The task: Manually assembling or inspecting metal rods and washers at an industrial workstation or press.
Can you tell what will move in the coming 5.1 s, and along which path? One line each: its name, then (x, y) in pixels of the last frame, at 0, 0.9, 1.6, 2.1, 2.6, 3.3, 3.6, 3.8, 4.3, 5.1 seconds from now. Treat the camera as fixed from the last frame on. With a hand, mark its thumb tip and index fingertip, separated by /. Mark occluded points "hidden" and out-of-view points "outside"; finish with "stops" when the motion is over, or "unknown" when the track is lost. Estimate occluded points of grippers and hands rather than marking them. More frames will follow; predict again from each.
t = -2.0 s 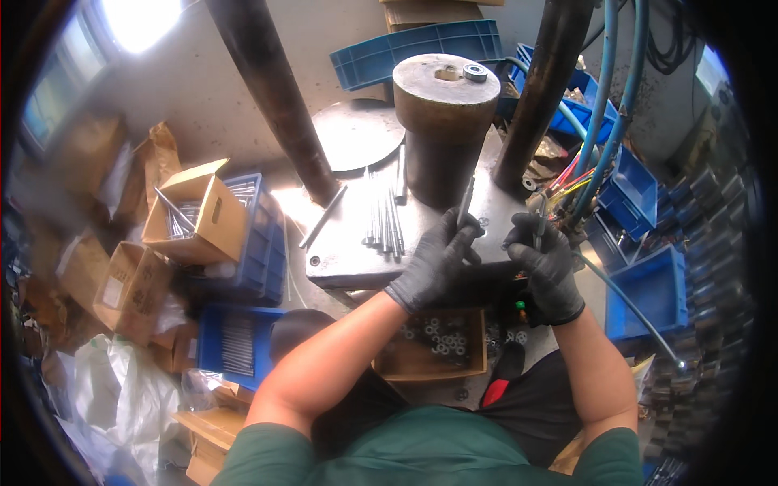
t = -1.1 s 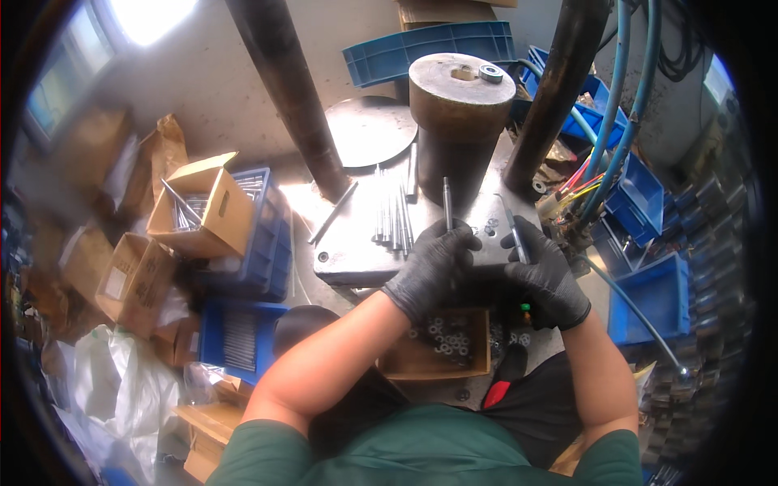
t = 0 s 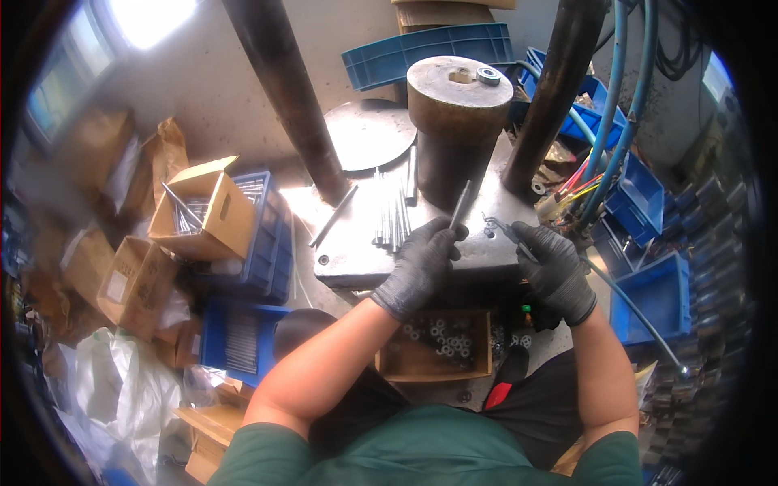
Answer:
circlip pliers: (513, 238) (513, 266) (495, 271) (500, 268) (503, 267) (485, 263) (471, 273) (485, 264) (529, 233) (504, 238)
steel rod: (456, 216) (484, 246) (486, 239) (486, 235) (468, 231) (454, 200) (442, 198) (443, 209) (472, 229) (433, 213)
left hand: (460, 231)/(464, 235) (470, 238)/(474, 235) (456, 255)/(479, 236) (464, 245)/(481, 230) (450, 230)/(471, 218) (450, 225)/(454, 196) (442, 227)/(454, 212) (442, 229)/(458, 218) (485, 257)/(483, 249) (456, 231)/(455, 229)
right hand: (526, 254)/(516, 227) (523, 285)/(510, 255) (509, 290)/(490, 263) (512, 287)/(496, 252) (511, 295)/(492, 267) (500, 262)/(489, 243) (485, 272)/(481, 264) (486, 267)/(488, 263) (503, 257)/(501, 231) (507, 274)/(507, 224)

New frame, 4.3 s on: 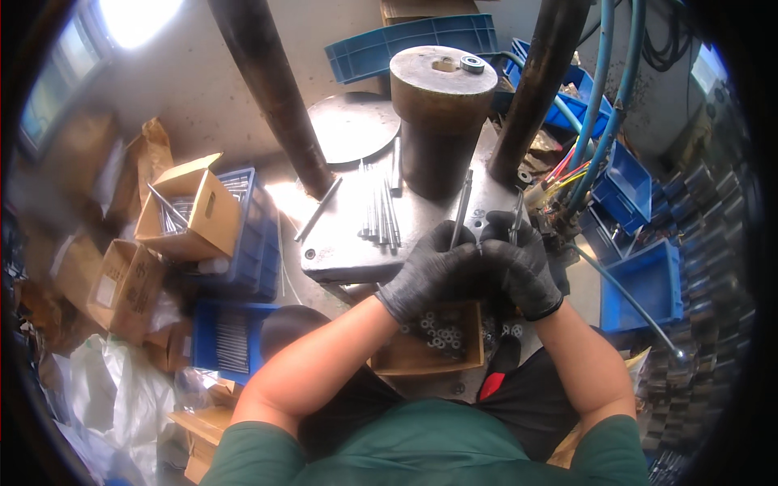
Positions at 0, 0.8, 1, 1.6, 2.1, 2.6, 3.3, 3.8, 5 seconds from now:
circlip pliers: (517, 221) (491, 227) (483, 235) (480, 238) (526, 214) (520, 243) (501, 257) (498, 257) (520, 222)
steel rod: (459, 219) (420, 204) (416, 205) (421, 203) (458, 216) (463, 232) (463, 244) (458, 242) (319, 215)
left hand: (473, 247)/(471, 239) (443, 221)/(442, 220) (441, 220)/(440, 221) (444, 222)/(440, 223) (448, 224)/(451, 212) (449, 240)/(454, 220) (464, 233)/(469, 242) (452, 224)/(467, 234) (360, 203)/(348, 190)
right hand: (491, 246)/(488, 220) (496, 263)/(494, 213) (506, 256)/(490, 218) (507, 251)/(486, 224) (527, 236)/(525, 206) (528, 263)/(517, 233) (515, 278)/(499, 248) (509, 290)/(486, 262) (514, 243)/(507, 223)

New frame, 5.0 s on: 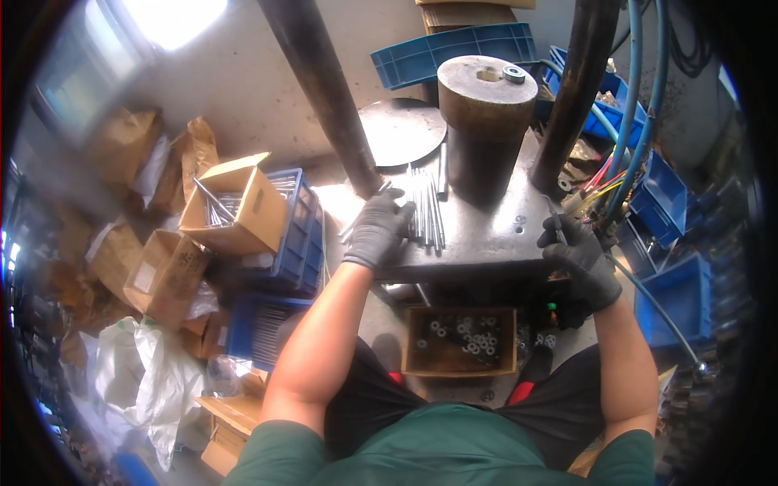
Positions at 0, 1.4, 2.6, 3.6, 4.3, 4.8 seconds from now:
circlip pliers: (558, 228) (521, 229) (524, 239) (507, 251) (528, 236) (550, 242)
steel rod: hidden (400, 183) (497, 239) (454, 223) (469, 221) (486, 238)
left hand: (406, 205)/(395, 193) (400, 186)/(406, 167) (504, 258)/(500, 256) (471, 238)/(469, 243) (473, 233)/(479, 231) (479, 249)/(478, 229)
right hand: (551, 249)/(545, 230) (524, 241)/(526, 224) (509, 263)/(514, 258) (532, 265)/(513, 240) (541, 257)/(531, 230) (556, 262)/(546, 234)

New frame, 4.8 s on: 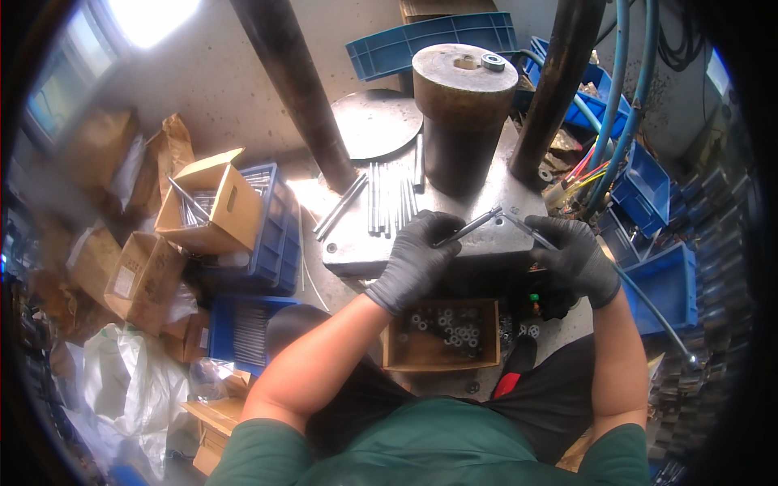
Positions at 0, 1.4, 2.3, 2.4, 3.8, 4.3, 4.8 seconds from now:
circlip pliers: (531, 233) (496, 263) (541, 211) (542, 210) (535, 188) (519, 211) (497, 237)
steel rod: (464, 231) (484, 234) (452, 209) (454, 208) (453, 206) (472, 212) (434, 207)
left hand: (457, 242)/(457, 221) (462, 239)/(480, 224) (437, 218)/(462, 201) (440, 217)/(460, 199) (471, 222)/(469, 214) (489, 229)/(488, 230) (456, 218)/(452, 218)
right hand: (538, 254)/(527, 226) (513, 283)/(492, 256) (540, 238)/(534, 224) (539, 235)/(535, 219) (516, 205)/(520, 197) (506, 235)/(504, 219) (520, 254)/(502, 221)

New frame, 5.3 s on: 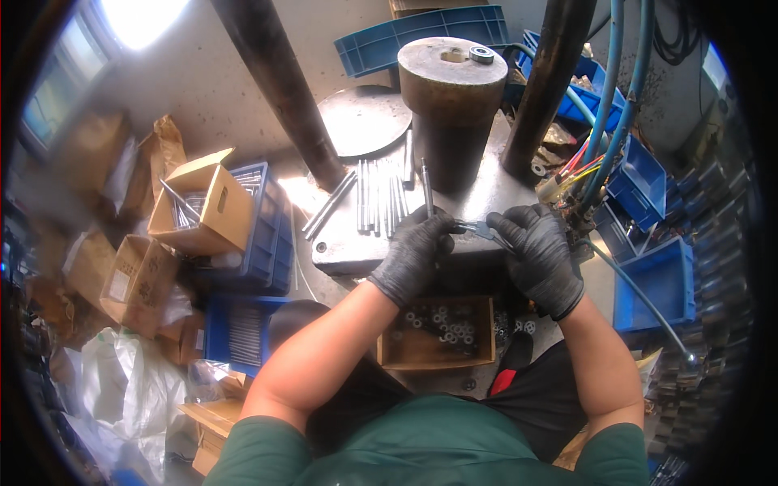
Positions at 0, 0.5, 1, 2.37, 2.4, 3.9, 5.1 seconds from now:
circlip pliers: (489, 233) (525, 211) (530, 228) (507, 246) (507, 245) (541, 205) (519, 239)
steel rod: (429, 204) (458, 209) (456, 223) (397, 199) (382, 196) (341, 193) (335, 211)
left hand: (450, 218)/(445, 219) (453, 217)/(456, 206) (446, 232)/(452, 211) (406, 211)/(405, 203) (391, 211)/(392, 200) (362, 202)/(358, 193) (430, 210)/(434, 197)
right hand: (512, 244)/(492, 218) (528, 229)/(524, 200) (532, 246)/(521, 219) (512, 272)/(499, 241) (512, 273)/(499, 241) (540, 230)/(534, 208) (518, 243)/(521, 242)

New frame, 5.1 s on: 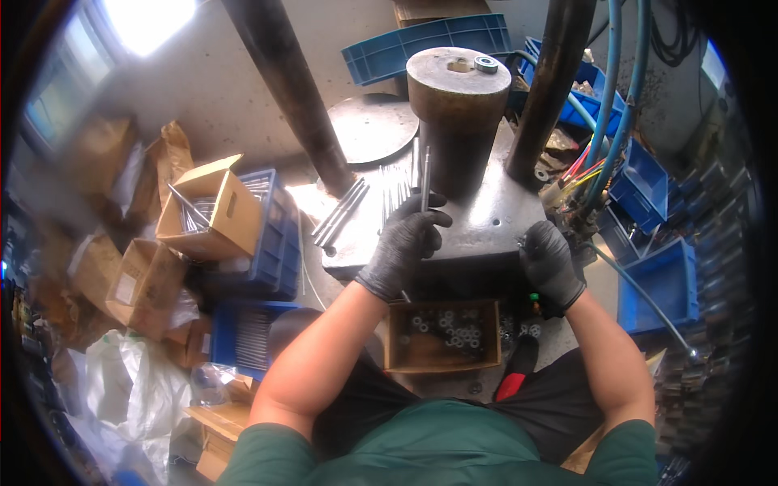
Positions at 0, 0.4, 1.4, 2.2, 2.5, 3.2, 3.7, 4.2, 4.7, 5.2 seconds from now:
circlip pliers: (524, 243) (525, 228) (501, 236) (510, 229) (537, 212) (513, 254) (497, 259) (489, 256) (519, 245) (504, 248)
steel rod: (425, 192) (478, 217) (437, 204) (458, 202) (469, 216) (485, 233) (482, 231) (470, 221) (452, 211) (448, 200)
left hand: (438, 214)/(442, 202) (491, 241)/(490, 238) (458, 220)/(459, 223) (462, 217)/(467, 227) (462, 225)/(461, 220) (467, 232)/(472, 221) (455, 245)/(478, 222) (454, 235)/(470, 214) (437, 219)/(462, 203) (445, 212)/(460, 201)
right hand: (523, 247)/(526, 245) (502, 250)/(506, 243) (522, 254)/(507, 220) (528, 244)/(514, 221) (537, 233)/(535, 208) (522, 272)/(511, 246) (512, 278)/(495, 251) (498, 285)/(484, 251) (529, 251)/(524, 236) (517, 250)/(515, 238)

